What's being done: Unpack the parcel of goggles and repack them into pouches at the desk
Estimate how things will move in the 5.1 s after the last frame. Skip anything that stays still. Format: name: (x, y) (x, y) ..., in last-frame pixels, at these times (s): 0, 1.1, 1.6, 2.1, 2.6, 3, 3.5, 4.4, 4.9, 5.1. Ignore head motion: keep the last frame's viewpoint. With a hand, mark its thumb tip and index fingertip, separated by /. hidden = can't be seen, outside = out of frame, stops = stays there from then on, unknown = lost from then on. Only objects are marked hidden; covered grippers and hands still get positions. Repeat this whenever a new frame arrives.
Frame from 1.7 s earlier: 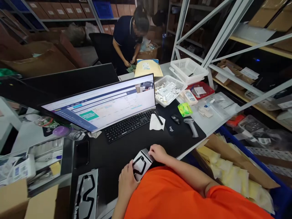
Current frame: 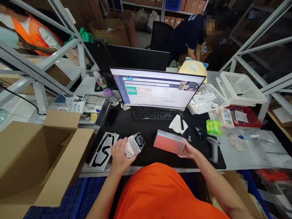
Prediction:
silver box sleeve with goggles print: (135, 145) (134, 134) stops
orange and silver inner box tray: (170, 142) (161, 153) (162, 153) (162, 138) (163, 132) stops
black zippered goggles case: hidden (165, 135) (165, 137) (181, 126) (177, 136) (167, 134) (173, 139) (192, 154) (174, 149) (170, 157)
grey pouch with blue drawstring: hidden hidden hidden hidden hidden hidden hidden hidden (171, 144) (168, 152)
left hand: (134, 152)/(126, 138) (146, 156)/(148, 149) (150, 160)/(152, 161) (153, 149)/(155, 149) (178, 146)/(169, 134) (163, 131)/(165, 131) unknown
right hand: (181, 138)/(176, 148) (178, 161)/(176, 146) (173, 143)/(172, 135) (187, 133)/(188, 131) (185, 144)/(188, 145) (183, 148)/(178, 141) (185, 157)/(188, 163) (184, 130)/(187, 138) (179, 152)/(174, 142) (168, 162)/(170, 144)

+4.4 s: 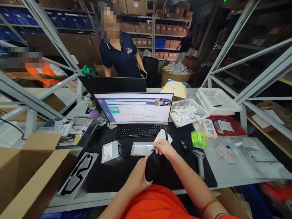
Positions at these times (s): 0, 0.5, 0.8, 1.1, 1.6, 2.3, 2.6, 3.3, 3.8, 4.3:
black zippered goggles case: (153, 165) (138, 162) (136, 170) (123, 185) (124, 183) (133, 170) stops
grey pouch with blue drawstring: hidden (140, 158) (142, 168) (138, 175) (154, 161) (132, 169) (126, 177) (133, 177) (133, 181) (140, 165)
clear safety goggles: hidden hidden hidden hidden hidden hidden (115, 177) (126, 175) (134, 173) (162, 160)
left hand: (149, 180)/(151, 157) (136, 166)/(135, 159) (132, 185)/(137, 172) (124, 193)/(131, 180) (123, 193)/(127, 184) (124, 191)/(123, 175) (118, 183)/(117, 168) (118, 188)/(123, 172) (113, 181)/(117, 177) (118, 166)/(123, 166)
right hand: (150, 142)/(153, 150) (145, 166)/(143, 156) (136, 180)/(143, 159) (140, 172)/(136, 173) (146, 155)/(147, 154) (132, 166)/(133, 170) (124, 173)/(121, 169) (131, 176)/(125, 179) (134, 175)/(131, 177) (169, 162)/(171, 165)

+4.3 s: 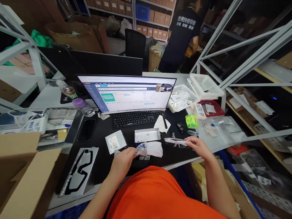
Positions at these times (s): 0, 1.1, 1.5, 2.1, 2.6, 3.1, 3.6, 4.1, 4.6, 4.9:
clear safety goggles: (176, 142) (148, 152) (148, 148) (141, 149) (151, 146) (147, 147) (144, 143) (145, 141) (142, 140) (148, 134)
white cleaning cloth: (162, 124) (162, 124) (162, 124) (162, 124) (162, 124) (162, 124) (162, 124) (162, 124) (164, 124) (167, 133)
black utility knife: (165, 121) (165, 121) (165, 121) (165, 121) (165, 121) (165, 121) (164, 119) (169, 114) hidden hidden
small translucent plastic sleeve: hidden (154, 150) (164, 154) (162, 144) (163, 149) stops
left hand: (134, 154)/(138, 153) (148, 156)/(144, 149) (145, 148)/(139, 147) (137, 145)/(132, 145) (150, 147)/(146, 139) (146, 152)/(146, 143) (142, 150)/(137, 142) (143, 147)/(137, 141) (139, 145)/(137, 136) (144, 141)/(144, 131)
right hand: (184, 143)/(184, 145) (157, 152)/(152, 149) (167, 144)/(159, 140) (168, 138)/(167, 139) (168, 138)/(166, 134) (164, 135)/(162, 133) (166, 123)/(167, 122) (172, 119)/(171, 118) (166, 121)/(167, 122) (170, 135)/(167, 133)

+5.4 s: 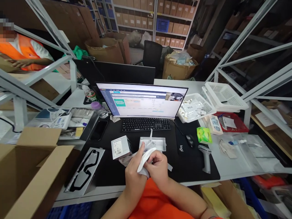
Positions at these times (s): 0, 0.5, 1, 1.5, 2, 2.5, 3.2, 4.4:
clear safety goggles: (148, 152) (148, 151) (146, 151) (145, 156) (144, 154) (149, 158) (152, 161) (149, 159)
white cleaning cloth: (146, 161) (153, 151) (148, 155) (145, 161) (163, 148) (154, 168) (158, 179) (154, 188)
left hand: (145, 160)/(143, 146) (146, 157)/(144, 143) (142, 160)/(141, 146) (142, 164)/(141, 147) (134, 158)/(137, 148) (142, 160)/(151, 153) (146, 163)/(154, 160) (142, 160)/(149, 151)
right hand: (142, 161)/(151, 164) (152, 145)/(160, 152) (148, 145)/(158, 150) (145, 155)/(158, 156) (167, 147)/(177, 151) (158, 163)/(169, 166) (156, 178)/(170, 171) (156, 170)/(170, 173)

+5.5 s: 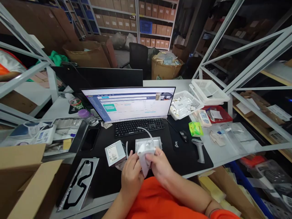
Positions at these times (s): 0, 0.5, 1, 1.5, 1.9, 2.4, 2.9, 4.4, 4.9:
clear safety goggles: (141, 152) (141, 152) (140, 158) (133, 160) (134, 160) (134, 167) (133, 166) (127, 163) (149, 150)
white cleaning cloth: (146, 158) (148, 154) (177, 146) (179, 146) stops
small translucent plastic sleeve: (165, 163) (165, 163) (165, 163) (162, 158) (172, 150) (166, 155) (158, 159) (130, 176) (159, 150)
left hand: (139, 164)/(144, 160) (143, 165)/(145, 162) (141, 164)/(140, 161) (127, 156)/(129, 157) (126, 158)/(130, 159) (125, 163)/(129, 163) (123, 163)/(128, 164) (120, 159)/(125, 163) (132, 171)/(126, 161)
right hand: (145, 154)/(150, 152) (149, 149)/(156, 151) (174, 139)/(180, 143) (162, 159)/(161, 158) (174, 151)/(170, 150) (172, 152)/(167, 150) (169, 159)/(161, 156) (131, 178)/(131, 180) (164, 148)/(161, 150)

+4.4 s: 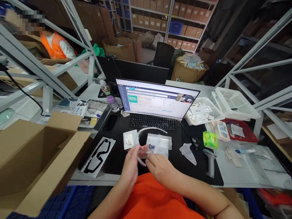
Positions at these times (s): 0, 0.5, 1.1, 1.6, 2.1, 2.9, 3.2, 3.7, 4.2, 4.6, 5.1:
grey pouch with blue drawstring: (154, 152) (154, 152) (154, 152) (152, 151) (149, 151) (151, 151) (151, 152) (148, 161) (150, 157) (150, 156) (153, 151)
clear safety goggles: (145, 150) (167, 144) (162, 156) (192, 149) (182, 156) (178, 155) (170, 154) hidden hidden hidden hidden
small translucent plastic sleeve: (147, 161) (181, 147) hidden hidden hidden hidden hidden hidden hidden hidden hidden
left hand: (141, 144)/(143, 150) (148, 158)/(143, 147) (159, 155)/(158, 155) (168, 152)/(165, 150) (171, 154)/(167, 153) (171, 155)/(167, 158) (172, 160)/(169, 163) (148, 157)/(145, 156) (153, 158)/(154, 158) (156, 158)/(159, 157) (154, 160)/(151, 165)
right hand: (148, 163)/(146, 165) (182, 145)/(178, 147) (179, 156)/(174, 157) (203, 157)/(197, 156) (194, 162)/(188, 162) (186, 158)/(181, 159) (171, 158)/(170, 158) (160, 160)/(157, 160) (158, 160)/(155, 157) (156, 161)/(153, 155) (160, 154)/(157, 158)

